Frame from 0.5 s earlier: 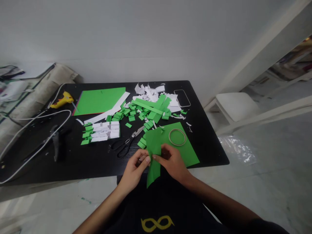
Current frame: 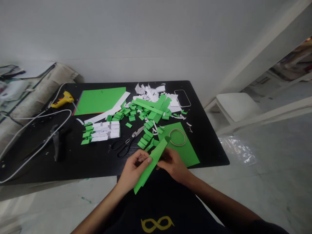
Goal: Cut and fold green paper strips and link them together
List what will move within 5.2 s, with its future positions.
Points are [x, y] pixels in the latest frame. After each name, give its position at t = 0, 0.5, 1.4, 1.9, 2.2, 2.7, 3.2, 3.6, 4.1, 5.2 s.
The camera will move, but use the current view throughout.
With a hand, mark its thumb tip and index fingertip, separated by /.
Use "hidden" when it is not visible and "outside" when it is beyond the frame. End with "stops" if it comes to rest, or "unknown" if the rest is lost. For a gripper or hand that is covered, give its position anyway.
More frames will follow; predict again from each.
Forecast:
long folded green paper strip: [152, 164] [154, 165] [165, 147] [156, 169] [155, 168] [147, 164] [157, 162] [156, 164] [151, 159] [154, 161]
left hand: [152, 157]/[149, 161] [154, 162]/[150, 165] [146, 156]/[145, 163] [141, 150]/[140, 154] [139, 148]/[140, 156] [126, 144]/[126, 152] [131, 146]/[140, 143] [144, 149]/[145, 154] [143, 150]/[143, 144] [140, 152]/[141, 151]
right hand: [153, 163]/[155, 157] [159, 145]/[165, 140] [174, 132]/[179, 130] [157, 165]/[157, 160] [150, 161]/[152, 164] [163, 169]/[165, 169] [149, 149]/[150, 148] [148, 150]/[149, 146] [141, 165]/[143, 147] [148, 156]/[147, 156]

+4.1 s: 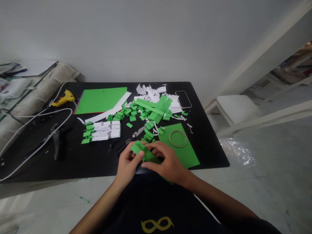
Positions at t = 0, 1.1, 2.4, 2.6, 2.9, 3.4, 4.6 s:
left hand: [144, 150]/[144, 145] [140, 153]/[141, 151] [144, 157]/[148, 154] [144, 155]/[145, 154] [144, 154]/[143, 151] [144, 151]/[142, 146] [147, 148]/[144, 155]
right hand: [141, 165]/[143, 148] [148, 157]/[148, 156] [148, 158]/[148, 160] [148, 157]/[149, 159] [149, 156]/[149, 159] stops

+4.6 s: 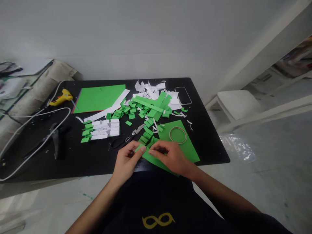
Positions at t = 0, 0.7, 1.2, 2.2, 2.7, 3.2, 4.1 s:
long folded green paper strip: [156, 161] [147, 159] [147, 161] [145, 161] [144, 159] [143, 157] [142, 154]
left hand: [146, 146]/[144, 152] [136, 154]/[137, 150] [146, 158]/[150, 158] [148, 157]/[152, 156] [147, 158]/[152, 156] [146, 154]/[152, 152] [145, 152]/[153, 148]
right hand: [148, 152]/[149, 154] [154, 159]/[153, 161] [152, 161]/[153, 158] [153, 156]/[155, 157] [153, 155]/[156, 152] [153, 153]/[155, 150] [153, 148]/[155, 144]

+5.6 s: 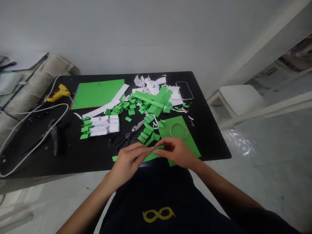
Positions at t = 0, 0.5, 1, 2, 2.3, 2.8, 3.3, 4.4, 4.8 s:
long folded green paper strip: [144, 156] [147, 160] [149, 163] [150, 162] [149, 160] [149, 159] [149, 162] [149, 159] [148, 159]
left hand: [148, 153]/[155, 150] [152, 156]/[149, 161] [151, 161]/[149, 164] [151, 160]/[156, 155] [147, 158]/[153, 156] [145, 159]/[150, 156] [148, 162]/[151, 160] [146, 158]/[150, 156] [146, 157]/[150, 153]
right hand: [153, 153]/[154, 149] [151, 156]/[154, 155] [154, 161]/[155, 161] [155, 163]/[155, 159] [155, 160]/[155, 155] [154, 158]/[155, 155] [153, 165]/[152, 162] [152, 160]/[149, 155] [152, 158]/[150, 154]

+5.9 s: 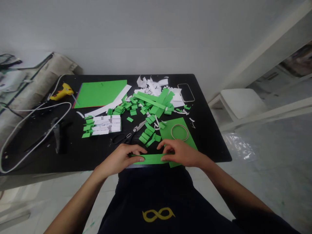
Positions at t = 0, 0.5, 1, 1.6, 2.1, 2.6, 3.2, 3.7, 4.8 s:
left hand: [144, 158]/[147, 154] [139, 157]/[138, 159] [139, 155]/[140, 155] [137, 161]/[149, 154] [147, 167]/[150, 155] [140, 166]/[144, 154] [133, 156]/[135, 154] [132, 154]/[135, 155] [130, 157]/[138, 153]
right hand: [160, 160]/[158, 152] [167, 156]/[165, 149] [157, 155]/[153, 151] [162, 159]/[153, 156] [163, 163]/[153, 156] [162, 162]/[153, 154] [155, 160]/[152, 155] [142, 165]/[137, 158] [155, 165]/[152, 154]

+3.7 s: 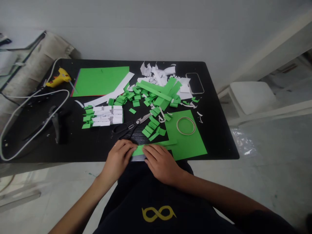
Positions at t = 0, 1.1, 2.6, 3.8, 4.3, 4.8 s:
long folded green paper strip: [151, 148] [152, 148] [151, 160] [151, 165] stops
left hand: [134, 147]/[137, 148] [133, 150]/[141, 146] [149, 156]/[150, 157] [145, 164]/[141, 169] [151, 164]/[148, 166] [151, 164]/[147, 169]
right hand: [145, 159]/[139, 151] [158, 159]/[155, 148] [151, 159]/[152, 164] [157, 166]/[157, 170] [155, 166]/[156, 170] [153, 166]/[154, 168]

